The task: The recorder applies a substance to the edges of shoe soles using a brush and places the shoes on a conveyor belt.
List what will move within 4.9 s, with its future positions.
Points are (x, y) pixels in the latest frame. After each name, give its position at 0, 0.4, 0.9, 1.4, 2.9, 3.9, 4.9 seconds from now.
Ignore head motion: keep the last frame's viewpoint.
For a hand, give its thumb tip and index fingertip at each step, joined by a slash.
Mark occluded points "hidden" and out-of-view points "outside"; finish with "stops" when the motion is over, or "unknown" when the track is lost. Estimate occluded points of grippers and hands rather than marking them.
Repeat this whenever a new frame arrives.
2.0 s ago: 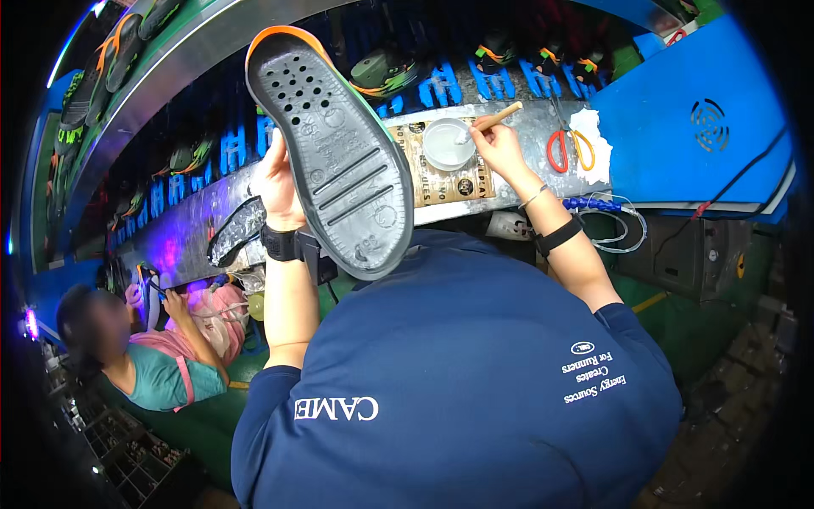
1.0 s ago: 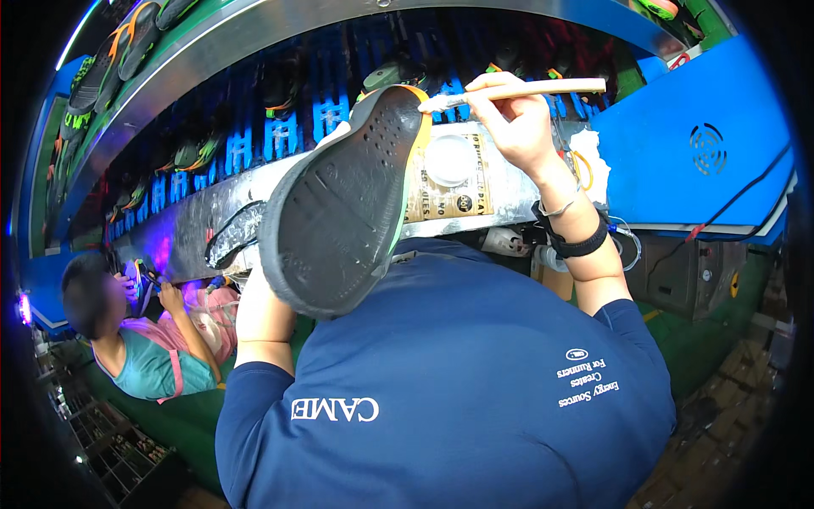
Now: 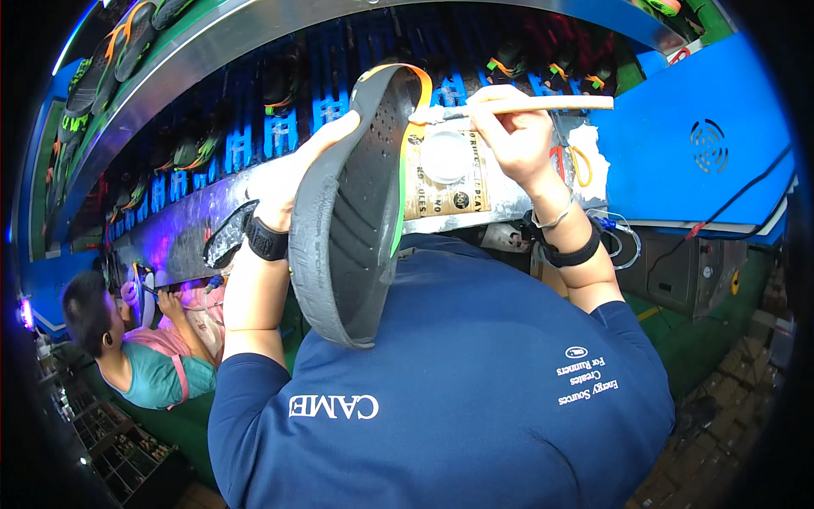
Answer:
wooden-handled glue brush: (511, 106) (521, 89) (524, 94) (517, 122) (553, 84) (598, 106) (613, 138)
black sole with orange-green trim: (356, 204) (356, 209) (362, 209) (366, 203) (346, 176) outside outside
left hand: (345, 122)/(370, 122) (334, 124)/(356, 123) (358, 113)/(388, 115) (367, 106)/(394, 105) (390, 73)/(409, 90) unknown
right hand: (472, 113)/(471, 110) (486, 92)/(483, 89) (485, 98)/(485, 89) (464, 132)/(463, 133) (529, 82)/(525, 73) (595, 101)/(588, 93) (610, 132)/(603, 127)

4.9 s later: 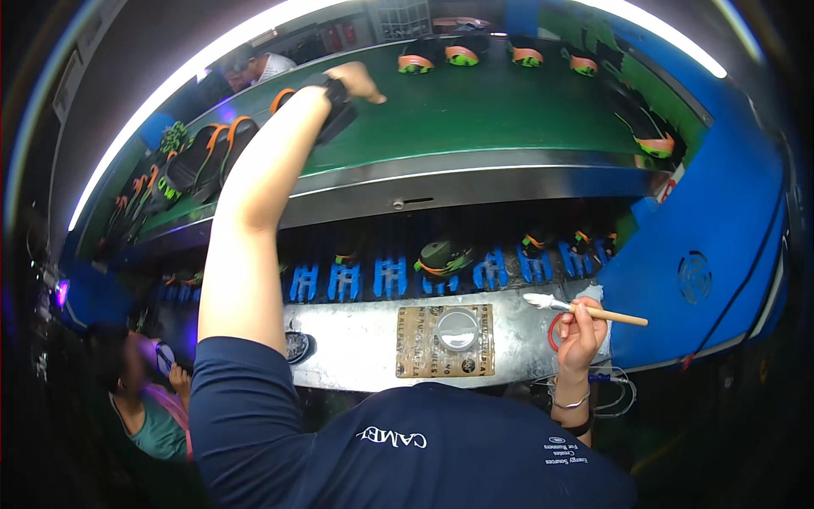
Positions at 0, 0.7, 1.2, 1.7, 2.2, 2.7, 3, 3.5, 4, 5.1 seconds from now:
wooden-handled glue brush: (585, 309) (556, 303) (566, 310) (576, 316) (496, 321) (491, 320) (494, 317) (496, 283) (490, 307) (492, 291)
black sole with orange-green trim: (324, 120) (297, 132) (297, 153) (307, 155) (269, 213) (370, 352) (352, 313) (331, 263) (322, 271) (365, 280)
left hand: (383, 101)/(355, 92) (284, 160)/(257, 146) (269, 195)/(252, 181) (314, 188)/(253, 178) (163, 218)/(193, 183) (341, 350)/(369, 330) (344, 338)/(343, 299) (355, 316)/(348, 278) (355, 331)/(350, 291) (354, 290)/(359, 247)
right hand: (581, 305)/(576, 300) (552, 300)/(546, 296) unknown

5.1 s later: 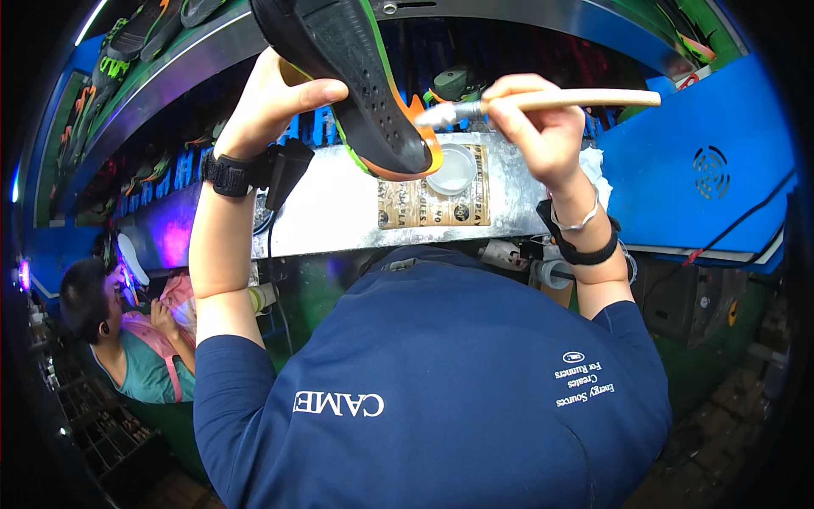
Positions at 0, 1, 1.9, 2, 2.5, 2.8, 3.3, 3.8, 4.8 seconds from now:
wooden-handled glue brush: (537, 101) (539, 68) (604, 85) (623, 93) (701, 239) (672, 185) (633, 129) (622, 129) (495, 159)
black sole with orange-green trim: (356, 76) (408, 88) (476, 69) (489, 63) outside outside stops
black sole with orange-green trim: outside outside outside outside outside outside outside outside (382, 190)
left hand: (341, 90)/(346, 41) (409, 107)/(404, 66) (441, 92)/(440, 76) (442, 83)/(447, 72) outside outside (238, 3)/(191, 5) (206, 16)/(145, 41) (369, 222)/(370, 162)
right hand: (492, 109)/(490, 103) (485, 67)/(488, 58) (574, 75)/(571, 65) (605, 82)/(600, 70) (701, 230)/(699, 222) (670, 174)/(666, 167) (629, 119)/(622, 112) (614, 117)/(607, 110) (473, 164)/(474, 163)

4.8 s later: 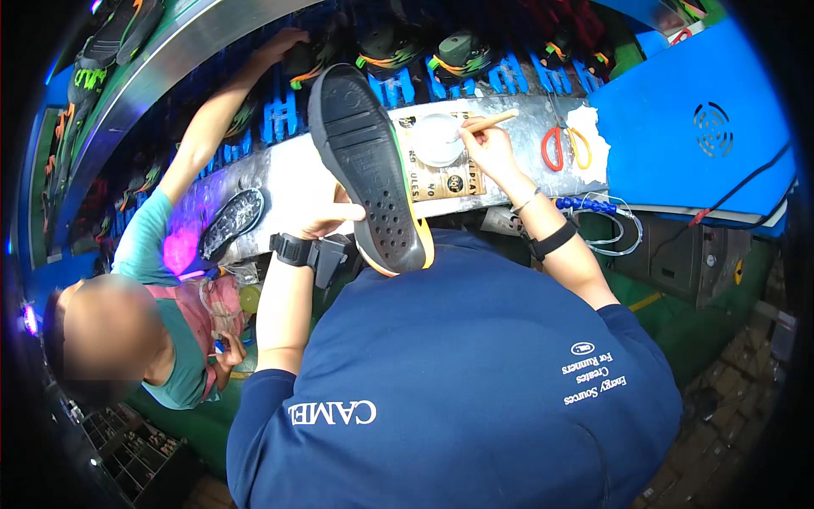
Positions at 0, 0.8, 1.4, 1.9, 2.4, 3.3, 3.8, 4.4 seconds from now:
wooden-handled glue brush: (483, 125) (509, 65) (496, 94) (503, 54) (505, 71) (514, 2) (635, 23) (702, 231)
black sole with orange-green trim: (366, 172) (271, 65) (268, 66) (314, 70) (322, 65) (379, 64) (420, 51) outside
left hand: (356, 208)/(350, 144) (326, 139)/(312, 92) (324, 128)/(308, 89) (320, 103)/(305, 46) (315, 79)/(303, 26) (392, 96)/(374, 27) (418, 42)/(427, 26) outside
right hand: (461, 132)/(462, 131) (459, 81)/(453, 68) (449, 105)/(448, 96) (451, 72)/(448, 63) (448, 91)/(449, 84) (451, 8)/outside (596, 6)/outside (699, 213)/(699, 205)

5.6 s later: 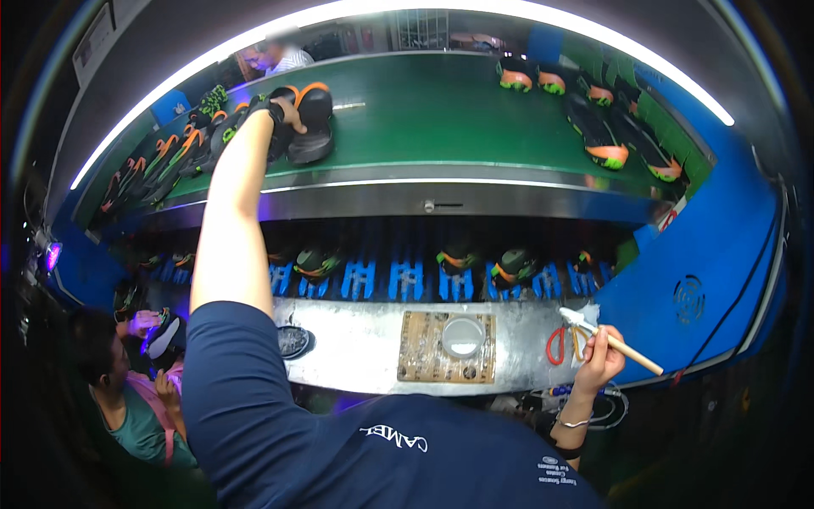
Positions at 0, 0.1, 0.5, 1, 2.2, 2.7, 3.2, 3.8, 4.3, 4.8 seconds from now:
wooden-handled glue brush: (610, 340) (608, 341) (593, 328) (561, 336) (500, 328) (502, 304) (505, 308) (500, 284) (507, 286) (487, 308)
black sole with orange-green trim: (310, 123) (322, 119) (373, 218) (441, 316) (357, 355) (365, 371) (364, 367) (369, 362) (369, 354) (375, 342)
left hand: (302, 129)/(290, 113) (308, 119)/(297, 116) (342, 212)/(364, 199) (443, 358)/(442, 316) (330, 321)/(367, 324) (352, 317)/(383, 314) (362, 316)/(390, 312) (364, 321)/(391, 316) (368, 324)/(395, 319) (389, 330)/(410, 324)
right hand: (603, 330)/(600, 327) (600, 332)/(597, 329) (580, 319)/(580, 313) (545, 320)/(555, 306) (483, 332)/(485, 332) (475, 309)/(472, 304) (478, 313)/(476, 306) (466, 293)/(466, 287) (477, 293)/(473, 286) (457, 305)/(453, 297)

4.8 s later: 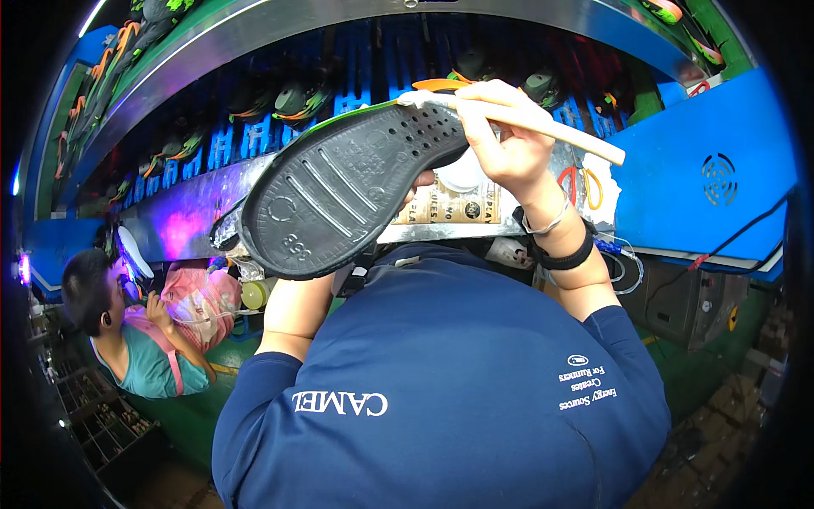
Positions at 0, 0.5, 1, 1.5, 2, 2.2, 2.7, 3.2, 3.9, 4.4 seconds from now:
wooden-handled glue brush: (511, 117) (487, 125) (466, 136) (586, 90) (603, 82) (623, 106) (685, 196) (671, 205) (668, 211) (649, 182)
black sole with orange-green trim: (356, 178) (354, 171) (358, 163) (377, 162) (406, 156) (446, 150) hidden outside outside outside
left hand: (372, 155)/(401, 147) (411, 161)/(415, 137) (422, 171)/(402, 128) (371, 123)/(437, 133) (389, 118)/(454, 140) (430, 108)/(480, 128) unknown
right hand: (467, 112)/(461, 101) (430, 119)/(429, 108) (407, 131)/(398, 117) (548, 83)/(544, 76) (565, 79)/(564, 74) (591, 99)/(592, 97) (686, 190)/(681, 183) (672, 201)/(668, 195) (668, 207)/(664, 201) (651, 177)/(646, 170)

